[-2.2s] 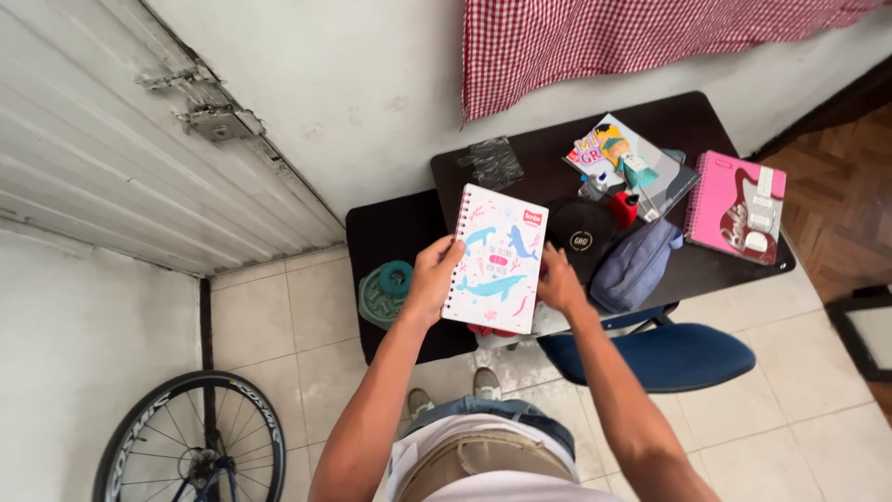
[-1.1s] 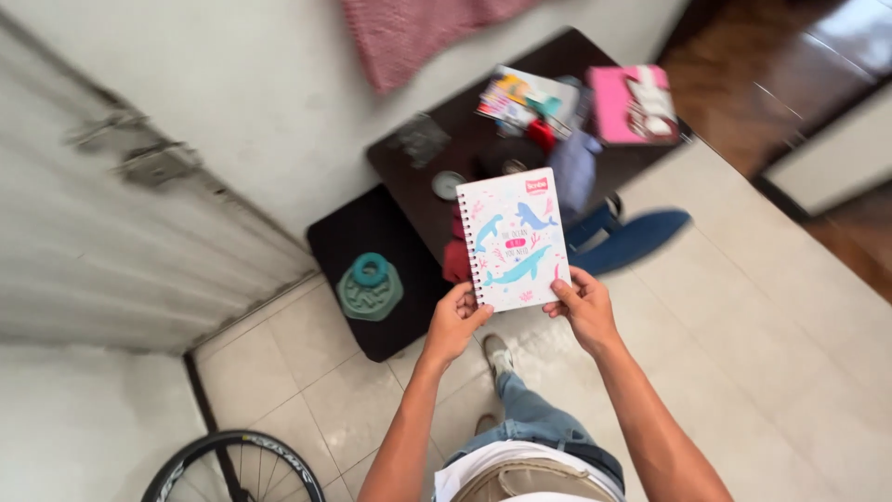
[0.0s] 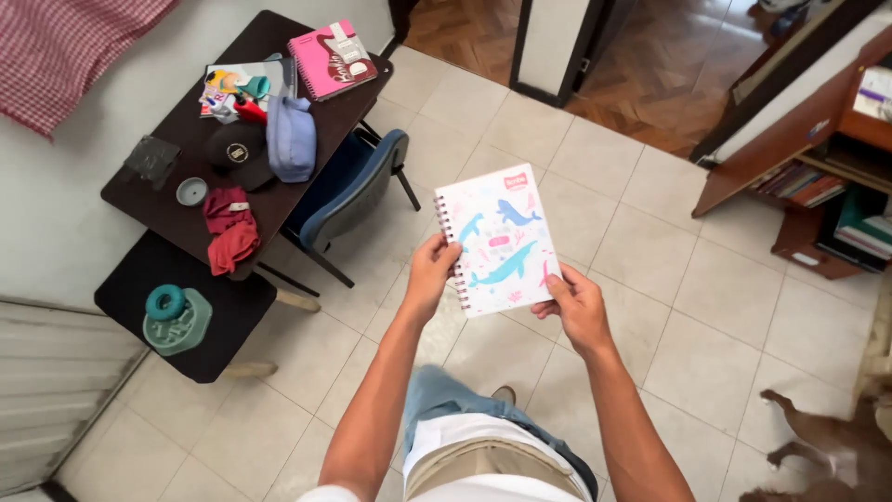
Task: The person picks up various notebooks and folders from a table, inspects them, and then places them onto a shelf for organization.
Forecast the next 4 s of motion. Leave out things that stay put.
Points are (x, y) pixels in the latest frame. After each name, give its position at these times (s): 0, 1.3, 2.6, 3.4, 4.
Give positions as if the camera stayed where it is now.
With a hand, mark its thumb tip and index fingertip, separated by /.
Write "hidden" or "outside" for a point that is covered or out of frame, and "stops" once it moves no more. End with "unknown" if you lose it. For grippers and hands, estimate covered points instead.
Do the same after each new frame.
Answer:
white spiral notebook with whales: (498, 241) outside outside outside outside
left hand: (463, 242)/(466, 235) outside outside outside outside
right hand: (551, 277)/(546, 262) outside outside outside outside

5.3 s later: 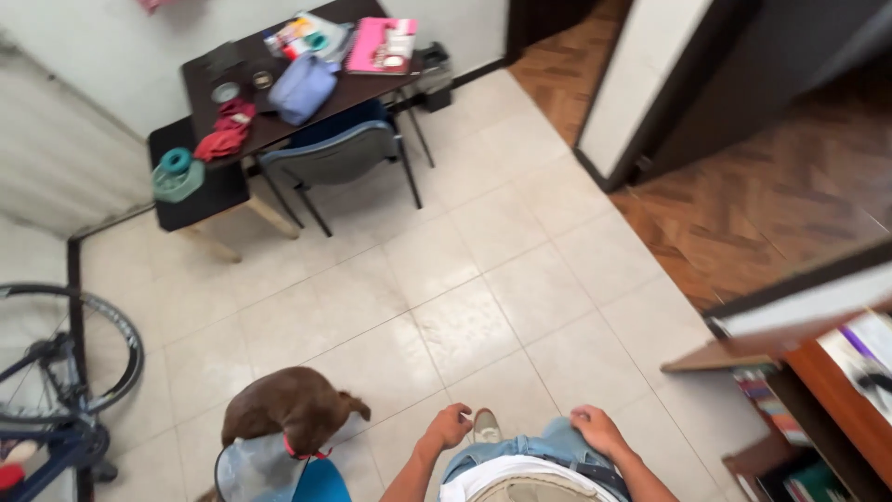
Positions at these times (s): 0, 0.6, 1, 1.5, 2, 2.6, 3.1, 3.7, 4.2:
pink Barbie spiral notebook: (382, 46) (382, 46) (382, 46) (382, 46) (382, 46) (382, 46) (393, 41) (372, 17) outside
left hand: (470, 423)/(472, 412) (401, 333)/(400, 333) (348, 256)/(349, 257) (291, 220)/(293, 222) (289, 135)/(295, 135) (320, 69)/(325, 67) (344, 58)/(350, 60) (328, 44)/(336, 48) (264, 73)/(271, 71)
right hand: (571, 418)/(569, 414) (465, 295)/(466, 298) (401, 220)/(406, 227) (363, 201)/(362, 207) (351, 129)/(351, 135) (404, 68)/(414, 75) (395, 71)/(418, 77) (384, 41)/(387, 48) (317, 23)/(327, 23)

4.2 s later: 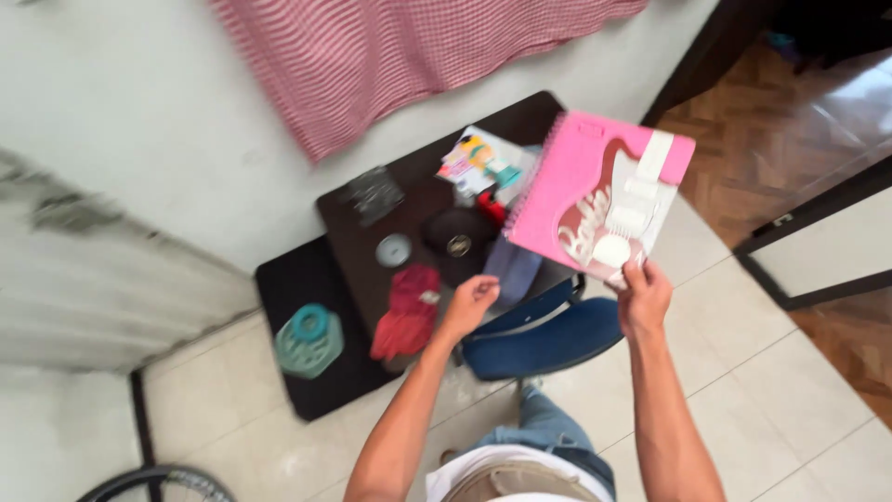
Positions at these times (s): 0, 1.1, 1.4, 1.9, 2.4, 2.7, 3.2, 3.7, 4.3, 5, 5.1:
pink Barbie spiral notebook: (599, 198) (298, 284) (281, 292) (285, 271) (230, 247) (273, 254) (255, 253) (239, 246) (229, 252) (283, 247) (283, 258)
maroon cloth: (414, 291) (414, 291) (410, 291) (333, 209) (266, 271) (264, 183) (324, 172) (315, 241) (329, 268) (349, 235) (358, 227)
left hand: (496, 289)/(496, 279) (289, 320)/(273, 308) (274, 326)/(263, 317) (260, 311)/(256, 291) (200, 293)/(195, 270) (238, 303)/(232, 274) (218, 307)/(214, 269) (205, 311)/(195, 270) (212, 316)/(199, 279) (316, 316)/(280, 266) (322, 323)/(295, 267)
right hand: (626, 257)/(630, 250) (415, 274)/(411, 274) (403, 301)/(412, 285) (348, 226)/(331, 171) (260, 316)/(281, 278) (246, 222)/(269, 151) (302, 209)/(332, 181) (307, 275)/(309, 241) (321, 298)/(318, 267) (310, 247)/(328, 226) (318, 240)/(346, 222)

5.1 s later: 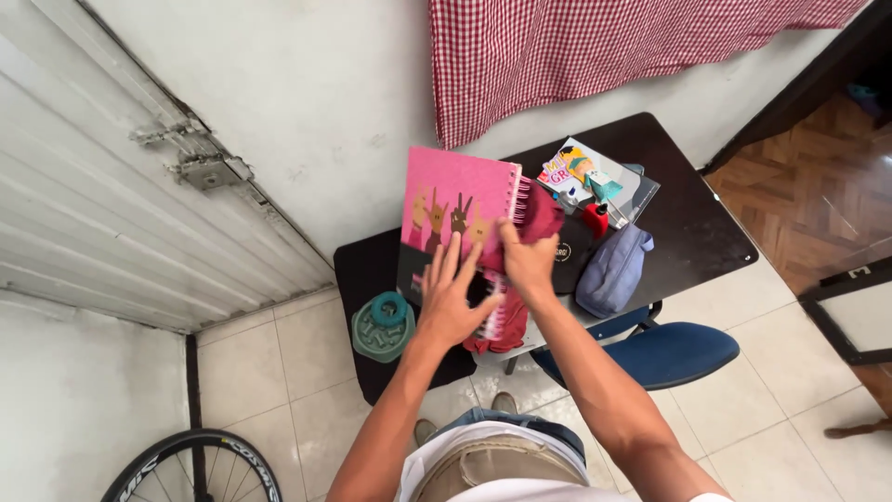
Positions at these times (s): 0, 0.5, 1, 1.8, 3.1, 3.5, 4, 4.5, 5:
pink Barbie spiral notebook: (459, 234) (473, 256) (486, 263) (446, 249) (452, 282) (469, 300) (516, 335) (639, 412) outside
maroon cloth: (538, 213) (577, 206) (469, 241) (467, 282) (530, 256) (508, 268) stops
left hand: (502, 300)/(481, 243) (399, 252)/(412, 233) (427, 249)/(446, 242) (392, 242)/(410, 234) (408, 277)/(415, 276) (431, 295)/(435, 292) (491, 330)/(493, 327) (636, 432)/(625, 382) outside
right hand: (498, 221)/(521, 208) (537, 217)/(559, 185) (437, 278)/(435, 246) (453, 319)/(454, 302) (533, 276)/(534, 262) (532, 287)/(531, 278) (520, 374)/(535, 338) (580, 476)/(645, 409) outside

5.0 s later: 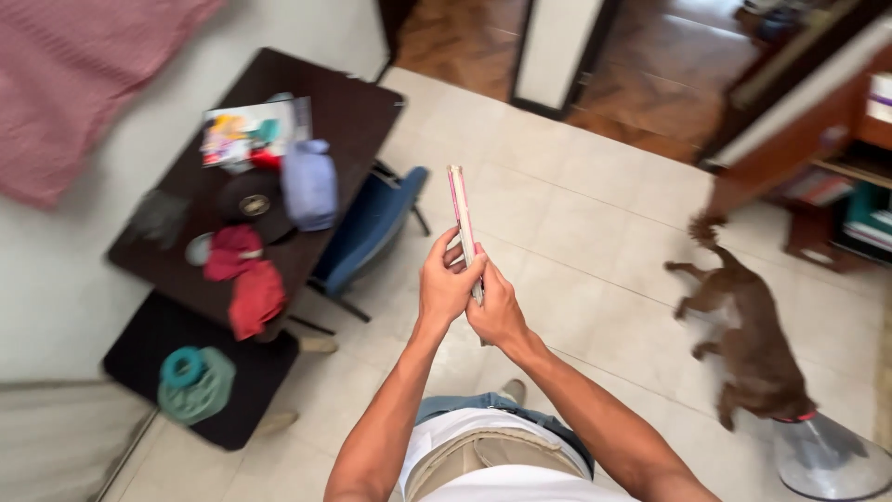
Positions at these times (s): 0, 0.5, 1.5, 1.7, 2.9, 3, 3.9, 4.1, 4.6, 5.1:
pink Barbie spiral notebook: (466, 237) (645, 232) outside outside outside outside outside outside outside outside
left hand: (485, 256)/(455, 226) (659, 250)/(649, 225) outside/(872, 145) outside outside outside outside outside outside (831, 316)/(813, 317)
right hand: (470, 292)/(474, 245) (659, 268)/(680, 235) outside outside outside outside outside outside outside outside

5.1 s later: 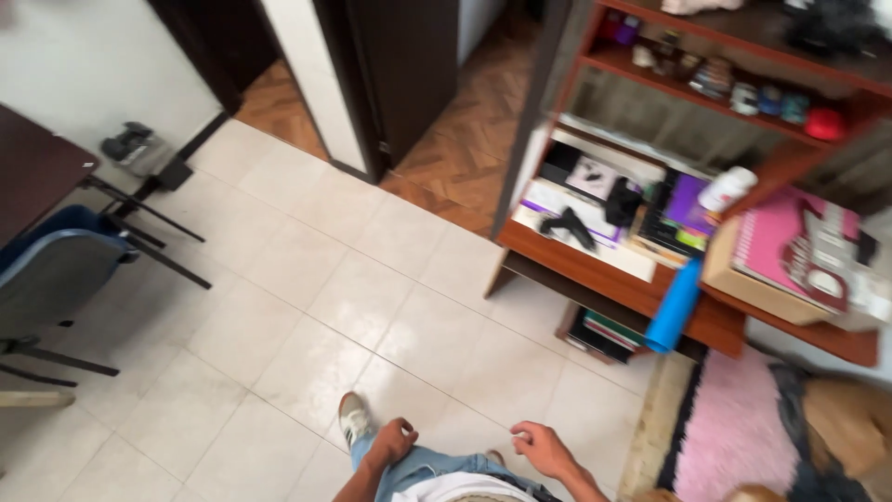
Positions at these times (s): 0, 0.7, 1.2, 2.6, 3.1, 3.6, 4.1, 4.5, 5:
left hand: (418, 432)/(413, 429) (223, 413)/(223, 416) (124, 393)/(129, 398) outside outside outside outside outside outside
right hand: (514, 439)/(510, 434) (322, 370)/(322, 368) (195, 329)/(201, 329) (20, 189)/(28, 192) (17, 166)/(36, 160) outside outside outside outside

